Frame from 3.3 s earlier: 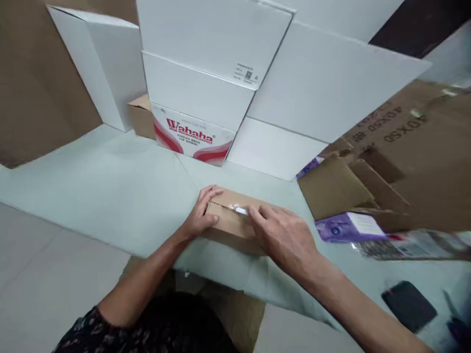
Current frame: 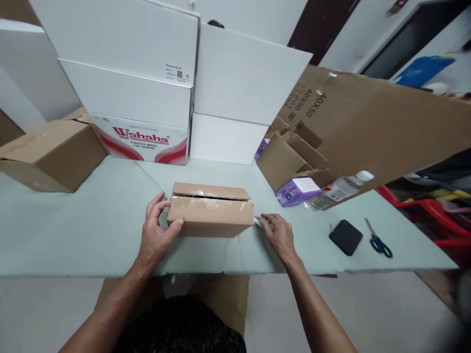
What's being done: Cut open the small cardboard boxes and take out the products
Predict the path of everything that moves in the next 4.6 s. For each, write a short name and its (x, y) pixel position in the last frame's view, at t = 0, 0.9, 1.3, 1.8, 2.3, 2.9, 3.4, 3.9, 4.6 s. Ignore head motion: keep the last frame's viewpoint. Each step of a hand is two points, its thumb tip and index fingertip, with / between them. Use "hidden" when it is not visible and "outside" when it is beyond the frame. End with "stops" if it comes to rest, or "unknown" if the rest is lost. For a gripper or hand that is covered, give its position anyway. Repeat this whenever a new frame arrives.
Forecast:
left hand: (178, 218)/(170, 204) (179, 229)/(174, 231) (158, 235)/(171, 225) (183, 217)/(184, 202) (184, 221)/(185, 207) (182, 223)/(196, 213) (182, 221)/(191, 203) (181, 223)/(168, 190) (183, 224)/(153, 190)
right hand: (259, 220)/(257, 217) (247, 238)/(241, 237) (245, 241)/(239, 237) (244, 239)/(237, 236) (230, 213)/(223, 200) (222, 200)/(219, 183) (236, 188)/(228, 186) (255, 195)/(251, 192) (253, 198)/(249, 192)

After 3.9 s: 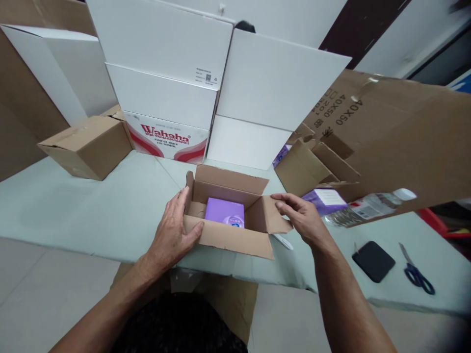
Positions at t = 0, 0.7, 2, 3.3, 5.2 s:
left hand: (198, 220)/(189, 186) (200, 221)/(174, 185) (206, 210)/(209, 178) (224, 207)/(216, 206) (223, 193)/(221, 194)
right hand: (276, 202)/(271, 198) (273, 205)/(268, 199) (264, 206)/(254, 204) (237, 209)/(236, 211) (241, 205)/(239, 200)

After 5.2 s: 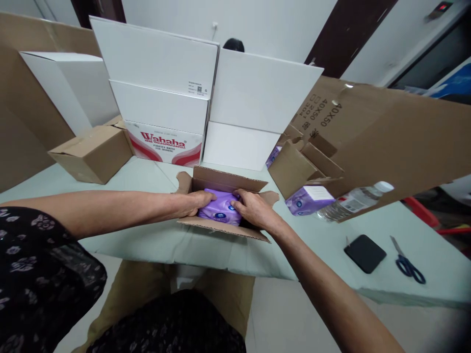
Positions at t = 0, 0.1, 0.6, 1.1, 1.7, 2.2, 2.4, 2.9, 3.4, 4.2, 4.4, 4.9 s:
purple tissue pack: (221, 207) (221, 207) (224, 206) (228, 204) (212, 168) (205, 158) (206, 158) (237, 175) (233, 175) (237, 179) (237, 179) (236, 182)
right hand: (233, 201)/(232, 197) (233, 201)/(232, 196) (247, 184)/(248, 185) (240, 184)/(244, 187) (238, 176)/(234, 180) (237, 174)/(230, 174) (246, 163)/(240, 160) (242, 200)/(267, 167) (241, 200)/(261, 172) (243, 204)/(263, 178) (244, 204)/(262, 178) (244, 205)/(257, 181)

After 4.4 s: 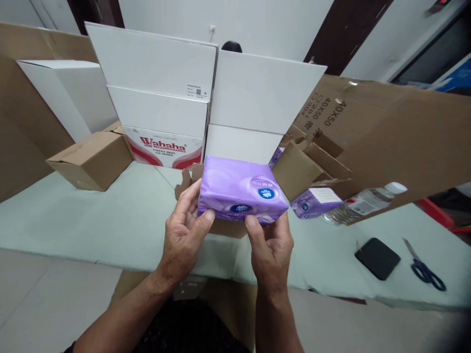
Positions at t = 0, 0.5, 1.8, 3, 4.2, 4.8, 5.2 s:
small brown cardboard box: (221, 218) (221, 218) (221, 218) (221, 218) (239, 208) (319, 231) (377, 249)
purple tissue pack: (241, 189) (241, 193) (239, 196) (207, 199) (143, 172) (213, 205) (223, 209)
left hand: (214, 209)/(205, 178) (212, 210)/(203, 180) (211, 213)/(204, 185) (169, 198)/(181, 178) (111, 179)/(103, 142) (194, 204)/(196, 193) (205, 207)/(205, 195)
right hand: (249, 214)/(268, 184) (248, 215)/(263, 188) (247, 221)/(263, 192) (227, 242)/(257, 206) (278, 235)/(271, 232) unknown

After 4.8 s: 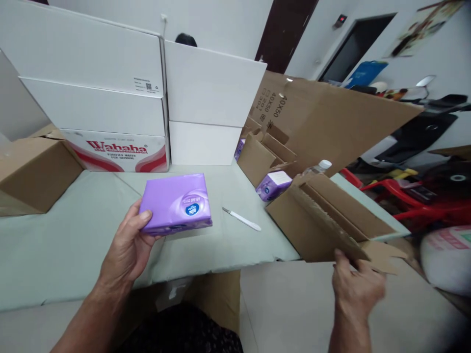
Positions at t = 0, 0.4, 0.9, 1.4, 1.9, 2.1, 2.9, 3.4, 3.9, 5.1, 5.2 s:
small brown cardboard box: (278, 209) (317, 213) (317, 210) (319, 208) (319, 208) (319, 208) (293, 184) hidden hidden (263, 164) (263, 164)
purple tissue pack: (177, 204) (188, 206) (190, 209) (196, 210) (195, 205) (200, 205) (212, 212) (202, 210) (191, 211) (190, 205) (191, 205)
purple tissue pack: (273, 185) (273, 185) (273, 185) (273, 185) (273, 185) (273, 185) (259, 165) hidden hidden (240, 153) (240, 153)
empty brown cardboard box: (265, 157) (265, 157) (265, 157) (265, 157) (265, 157) (265, 157) (259, 144) hidden hidden (251, 135) (251, 135)
left hand: (154, 208)/(157, 195) (168, 208)/(169, 196) (171, 210)/(171, 198) (178, 208)/(177, 198) (180, 204)/(178, 196) (186, 203)/(184, 195) (200, 210)/(192, 201) (187, 209)/(181, 200) (177, 210)/(171, 200) (173, 204)/(170, 197) (174, 205)/(171, 197)

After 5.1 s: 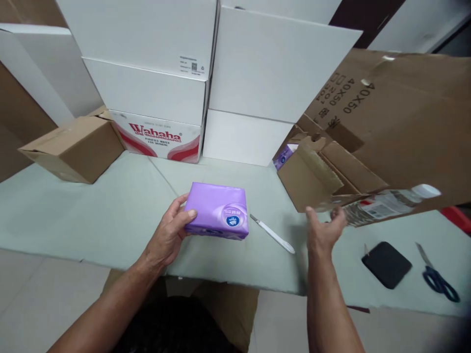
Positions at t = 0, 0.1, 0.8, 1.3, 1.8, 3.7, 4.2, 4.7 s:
purple tissue pack: (216, 210) (218, 211) (219, 210) (221, 229) (269, 254) (317, 210) stops
small taped cardboard box: (74, 149) (74, 149) (74, 149) (74, 149) (74, 149) (74, 149) (71, 146) (80, 162)
left hand: (198, 208)/(196, 195) (199, 208)/(197, 195) (190, 204)/(199, 194) (198, 225)/(200, 202) (236, 254)/(230, 211) (186, 229)/(192, 218) (85, 158)/(26, 142) (74, 177)/(43, 156)

